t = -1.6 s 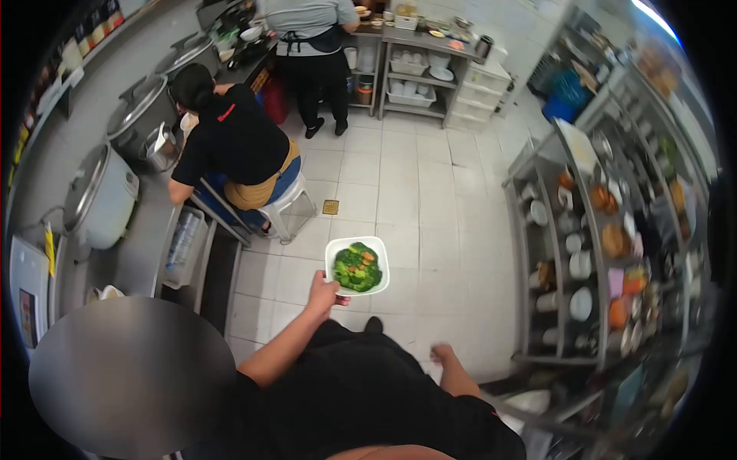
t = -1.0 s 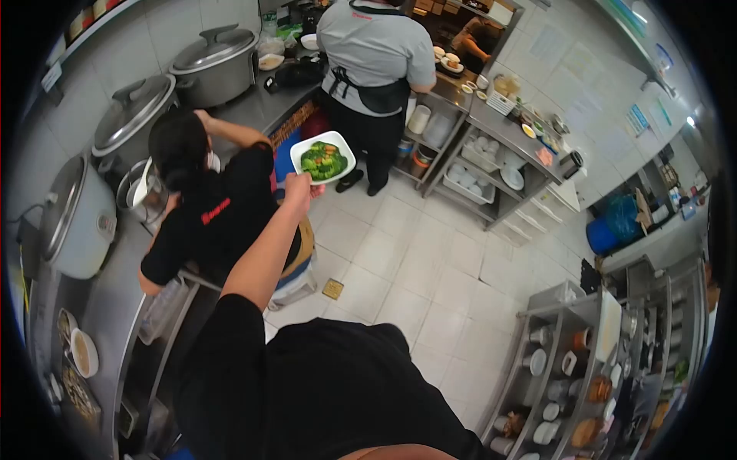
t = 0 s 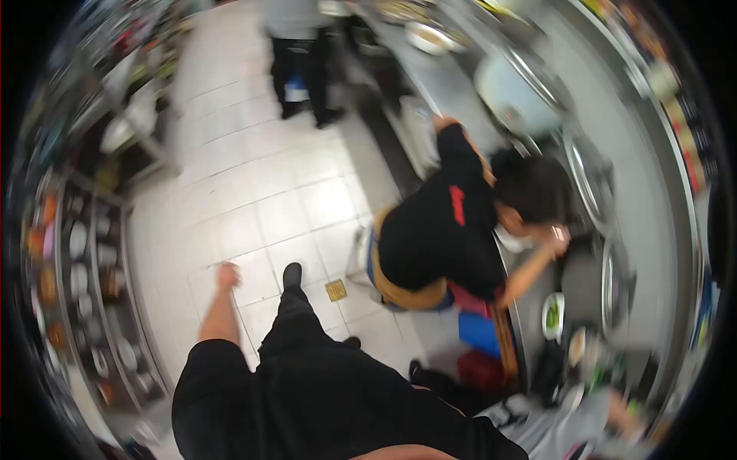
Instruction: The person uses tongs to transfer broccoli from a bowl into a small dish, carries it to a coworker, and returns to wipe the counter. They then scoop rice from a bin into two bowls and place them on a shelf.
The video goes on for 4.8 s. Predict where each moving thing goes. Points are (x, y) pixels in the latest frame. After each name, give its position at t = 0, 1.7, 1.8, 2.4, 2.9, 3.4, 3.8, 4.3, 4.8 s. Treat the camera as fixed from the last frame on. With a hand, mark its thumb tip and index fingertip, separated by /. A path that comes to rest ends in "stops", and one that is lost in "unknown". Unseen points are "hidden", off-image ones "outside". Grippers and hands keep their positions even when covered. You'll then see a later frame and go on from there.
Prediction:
purple cloth: hidden (142, 15) (142, 15) (142, 15) (158, 8) (169, 18) (153, 4) (147, 12) (129, 4)
small empty steel bowl: hidden hidden hidden (100, 46) (100, 46) (100, 46) (100, 46) (96, 57) (133, 3)
left hand: (239, 277)/(240, 272) (161, 89)/(161, 93) (170, 48)/(170, 51) (150, 7)/(148, 9) (160, 6)/(160, 4) (167, 15)/(164, 17) outside (98, 56)/(98, 60) (134, 1)/(125, 8)
right hand: (394, 383)/(392, 381) (250, 70)/(252, 73) (245, 53)/(244, 56) outside (199, 5)/(198, 9) outside/(187, 2) (151, 3)/(143, 5) (151, 11)/(146, 13) (133, 3)/(128, 5)

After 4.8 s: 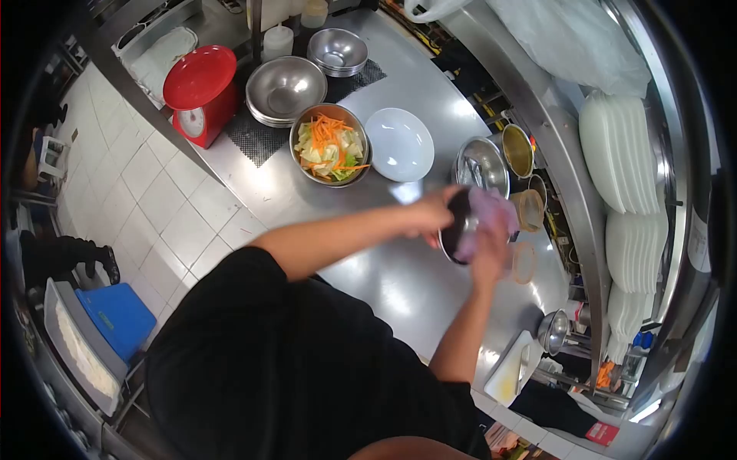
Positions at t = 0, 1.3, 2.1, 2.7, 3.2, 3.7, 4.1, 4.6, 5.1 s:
purple cloth: (486, 221) (395, 285) (411, 262) (215, 279) (384, 223) stops
steel bowl of cabbage and carrots: (329, 144) (351, 136) (398, 78) stops
white round plate: (398, 144) (413, 128) (435, 139) stops
left hand: (451, 224)/(464, 189) (335, 160)/(326, 138) (321, 228)/(328, 218) (220, 379)/(216, 370) (208, 423)/(213, 426) (180, 428)/(184, 430) outside/(121, 450) unknown
right hand: (479, 235)/(488, 215) (412, 157)/(408, 153) (399, 262)/(409, 245) (205, 309)/(194, 297) (201, 344)/(207, 335) (138, 360)/(139, 354) (130, 365)/(132, 359) (130, 366)/(135, 362) (120, 359)/(125, 361)

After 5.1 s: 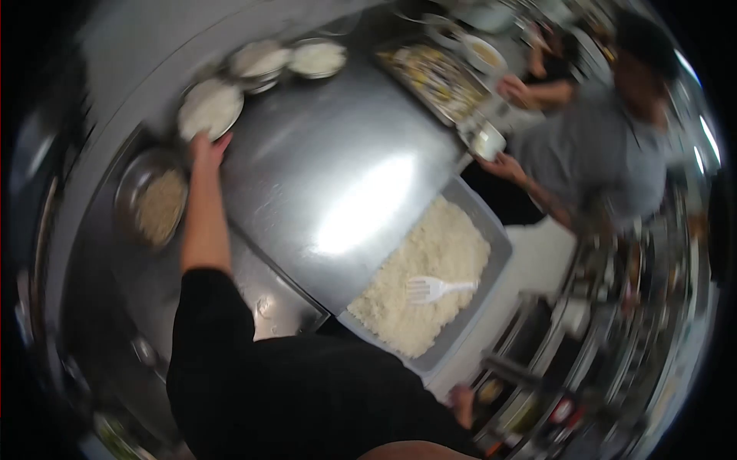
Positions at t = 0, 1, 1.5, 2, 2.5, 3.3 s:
steel bowl of rice: (210, 109) (437, 321) (488, 374) (522, 415) (518, 433) (518, 433)
steel bowl of rice: hidden (474, 404) outside outside outside outside
left hand: (207, 128)/(205, 125) (441, 360)/(447, 353) (497, 408)/(498, 402) (529, 440)/(527, 441) outside outside/(399, 457)
right hand: (457, 386)/(451, 387) (469, 387)/(473, 372) outside outside outside outside

